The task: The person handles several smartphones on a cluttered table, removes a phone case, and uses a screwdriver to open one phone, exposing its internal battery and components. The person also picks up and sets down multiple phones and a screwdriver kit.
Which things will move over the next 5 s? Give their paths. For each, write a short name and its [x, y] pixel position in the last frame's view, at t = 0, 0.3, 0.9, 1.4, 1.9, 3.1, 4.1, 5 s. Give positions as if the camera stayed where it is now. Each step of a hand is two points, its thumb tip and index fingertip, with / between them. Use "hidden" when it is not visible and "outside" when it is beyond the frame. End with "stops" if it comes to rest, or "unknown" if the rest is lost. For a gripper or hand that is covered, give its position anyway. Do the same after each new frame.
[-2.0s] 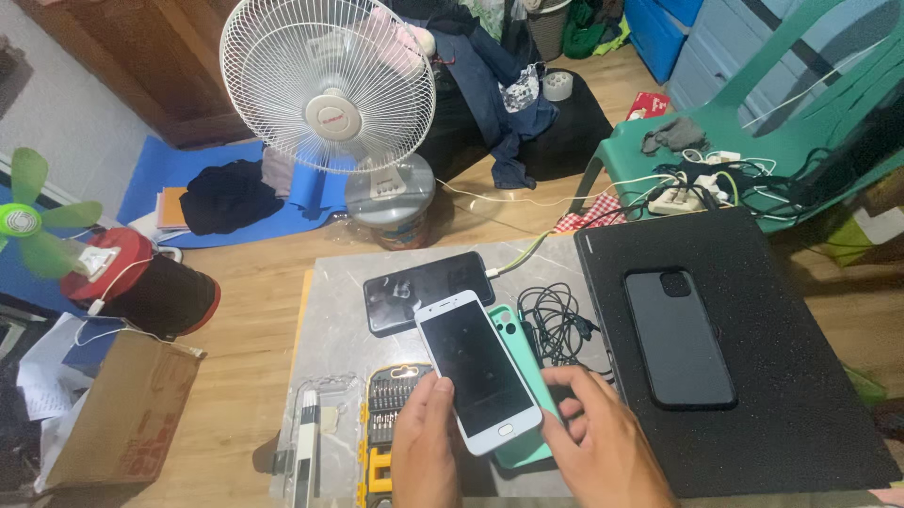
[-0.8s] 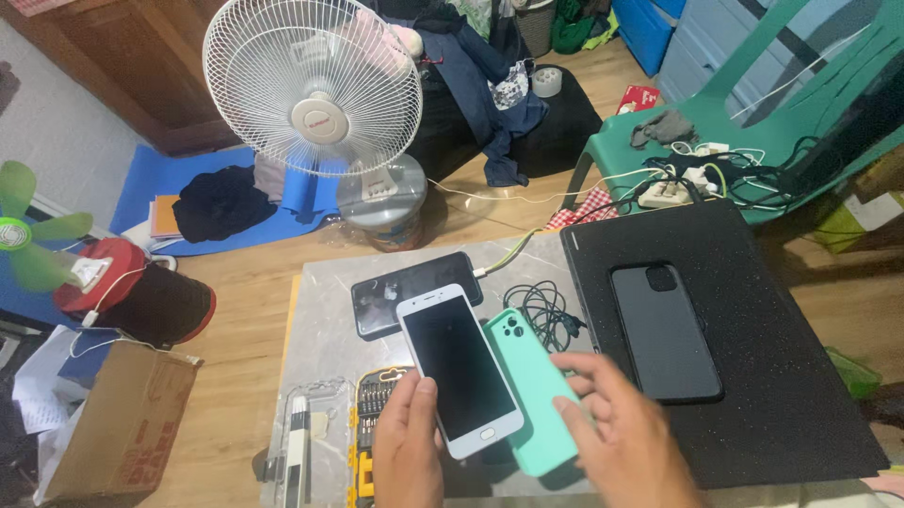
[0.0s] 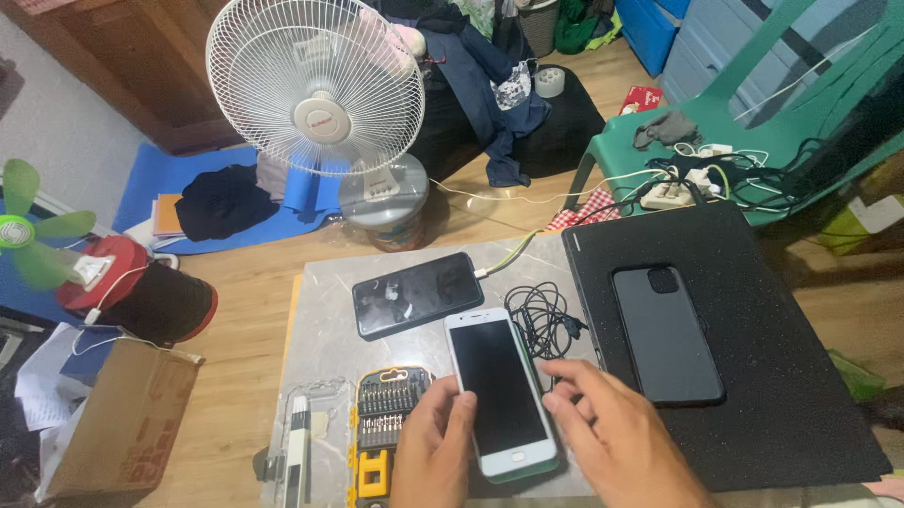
white smartphone: [500, 391] [588, 366] [683, 347] [671, 346] [694, 344] stops
mint green phone case: [538, 399] [538, 399] [511, 380] [500, 379] [495, 375] [508, 365] [505, 374] [519, 383]
black wired earphones: [542, 320] [542, 320] [542, 320] [542, 320] [542, 320] [560, 315] [567, 328] [557, 323]
left hand: [470, 394]/[483, 385] [560, 373]/[570, 359] [559, 388]/[469, 314] [537, 407]/[458, 320] [518, 404]/[448, 320] [521, 419]/[471, 306] [523, 427]/[468, 313] [536, 439]/[481, 328]
right hand: [550, 403]/[547, 368] [624, 373]/[622, 332] [711, 354]/[721, 319] [701, 360]/[715, 320] [595, 340]/[601, 318] [548, 317]/[541, 333] [581, 224]/[578, 249] [550, 280]/[577, 290]

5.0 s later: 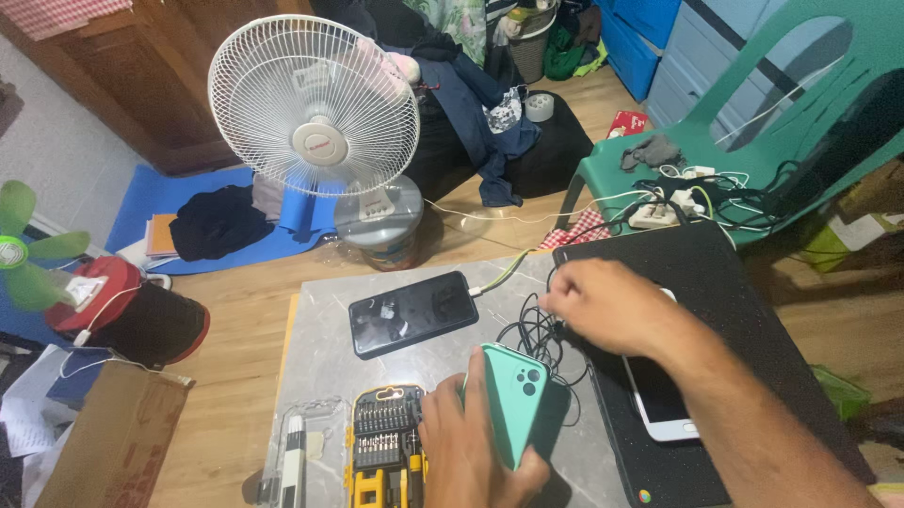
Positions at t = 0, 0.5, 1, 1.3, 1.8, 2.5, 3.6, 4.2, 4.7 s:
white smartphone: [660, 377] [660, 377] [660, 377] [660, 377] [660, 377] [660, 377] [683, 362] [700, 366] [674, 352]
mint green phone case: [510, 402] [508, 409] [504, 408] [505, 410] [501, 402] [497, 382] [508, 396] [559, 398] [571, 409]
black wired earphones: [544, 343] [539, 344] [541, 348] [545, 351] [545, 332] [562, 321] stops
left hand: [527, 459]/[472, 348] [525, 457]/[468, 352] [524, 454]/[463, 351] [521, 459]/[466, 355] [523, 446]/[461, 348] [525, 417]/[453, 328] [538, 431]/[465, 335] [585, 444]/[514, 333] [597, 456]/[525, 336]
right hand: [537, 301]/[564, 310] [540, 305]/[571, 322] [539, 323]/[577, 324] [513, 341]/[546, 290] [535, 305]/[559, 271] [643, 326]/[681, 274] [645, 429]/[704, 324] [678, 421]/[728, 324] [660, 418]/[681, 309]

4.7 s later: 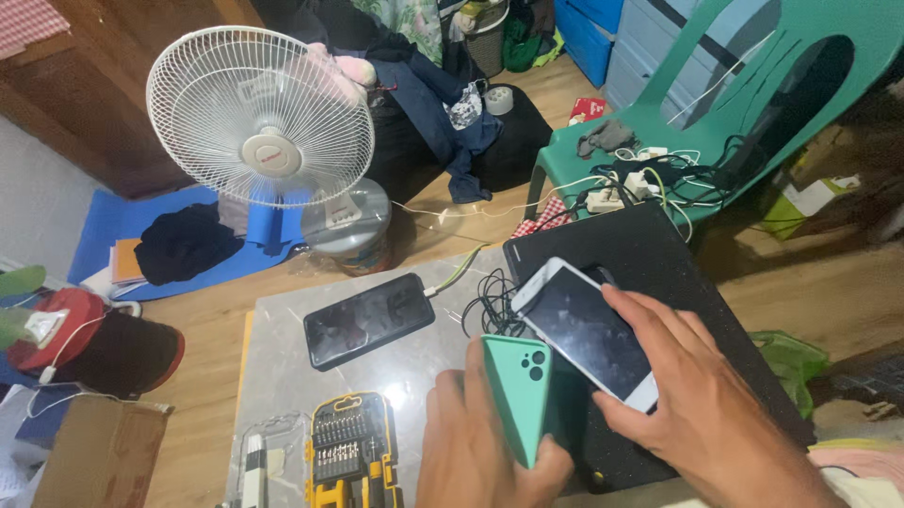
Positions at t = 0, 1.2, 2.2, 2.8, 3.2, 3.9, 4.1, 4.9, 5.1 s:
white smartphone: [593, 336] [698, 325] [601, 328] stops
mint green phone case: [517, 399] [561, 365] [439, 392] [440, 385] [411, 379] [432, 394] [445, 392] [461, 377] [450, 381]
black-screen smartphone: hidden hidden hidden hidden [481, 385] [507, 371] [516, 365] [533, 362] [508, 376]
left hand: [543, 444]/[471, 331] [591, 406]/[509, 314] [471, 422]/[393, 336] [474, 410]/[391, 326] [454, 390]/[350, 315] [429, 371]/[376, 333] [409, 372]/[425, 347] [418, 362]/[445, 346] [423, 362]/[448, 346]
right hand: [604, 401]/[618, 293] [681, 379]/[745, 291] [589, 374]/[650, 297] [492, 419]/[498, 361] [508, 383]/[489, 368] [514, 389]/[513, 345] [511, 401]/[522, 344] [551, 367]/[552, 311] [529, 377]/[528, 325]

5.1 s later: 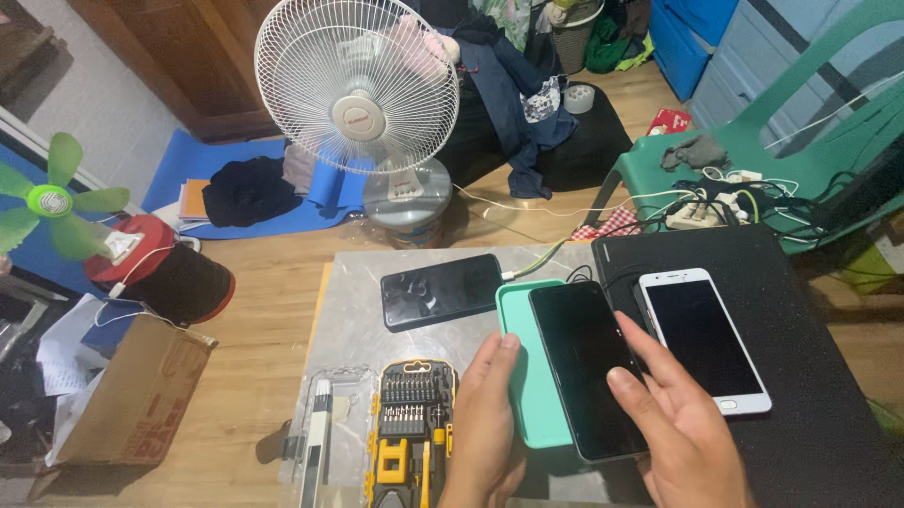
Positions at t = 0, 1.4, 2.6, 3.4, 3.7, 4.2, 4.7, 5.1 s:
mint green phone case: [533, 364] [551, 377] [552, 375] [563, 354] [558, 352] [554, 342] [559, 346] [570, 357]
black-screen smartphone: [590, 370] [560, 376] [555, 372] [563, 352] [558, 352] [554, 342] [559, 346] [570, 357]
left hand: [508, 340]/[532, 329] [505, 349]/[542, 341] [499, 339]/[534, 340] [548, 390]/[551, 348] [549, 404]/[543, 354] [546, 388]/[533, 336] [550, 401]/[528, 341] [539, 385]/[542, 361]
right hand: [619, 374]/[615, 322] [568, 414]/[598, 326] [602, 419]/[595, 353] [609, 382]/[590, 346] [604, 376]/[585, 340] [595, 371]/[580, 336] [598, 376]/[587, 348] [601, 366]/[586, 351]

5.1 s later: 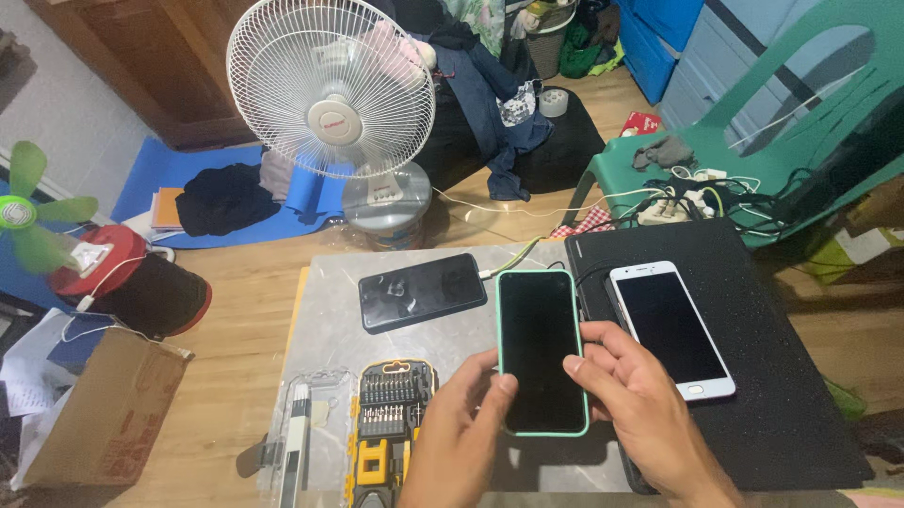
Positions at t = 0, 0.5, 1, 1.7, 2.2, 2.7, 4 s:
white smartphone: [671, 330] [671, 330] [671, 330] [671, 330] [666, 331] [665, 328] [625, 335]
mint green phone case: [541, 351] [580, 342] [688, 310] [774, 308] [749, 317] [747, 324] [747, 324]
black-screen smartphone: [541, 351] [580, 342] [688, 310] [774, 308] [749, 317] [747, 324] [747, 324]
left hand: [511, 380]/[515, 357] [560, 380]/[556, 364] [654, 393]/[642, 344] [676, 382]/[645, 319] [646, 373]/[620, 326] [654, 387]/[633, 367] [594, 385]/[593, 357]
right hand: [570, 360]/[557, 346] [577, 375]/[608, 317] [641, 358]/[722, 275] [733, 341]/[816, 286] [714, 351]/[797, 296] [720, 365]/[747, 326] [692, 383]/[671, 342]

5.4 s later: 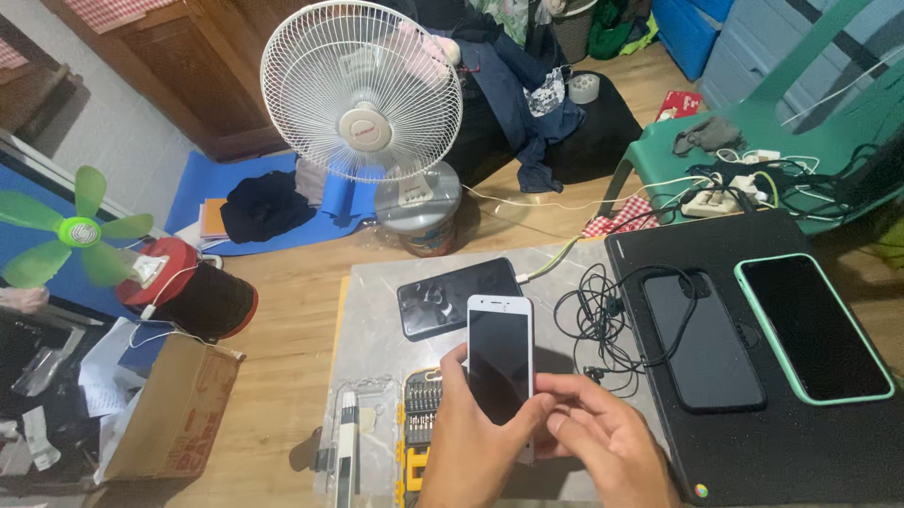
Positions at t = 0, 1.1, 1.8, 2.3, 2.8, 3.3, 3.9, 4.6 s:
white smartphone: [500, 370] [473, 364] [487, 364] [497, 361] [483, 361] [483, 365] [492, 366] [496, 348]
black wired earphones: [602, 322] [590, 307] [593, 317] [605, 320] [594, 329] [573, 343] [586, 355] [584, 336]
left hand: [545, 399]/[471, 337] [518, 394]/[437, 339] [531, 397]/[450, 336] [539, 398]/[466, 330] [526, 389]/[452, 339] [531, 392]/[451, 337] [538, 398]/[461, 340] [544, 372]/[462, 322]
right hand: [557, 421]/[540, 387] [577, 403]/[561, 358] [618, 354]/[601, 313] [693, 296]/[696, 259] [611, 293]/[623, 278] [545, 310]/[549, 295] [545, 304]/[551, 304] [572, 322]/[577, 319]

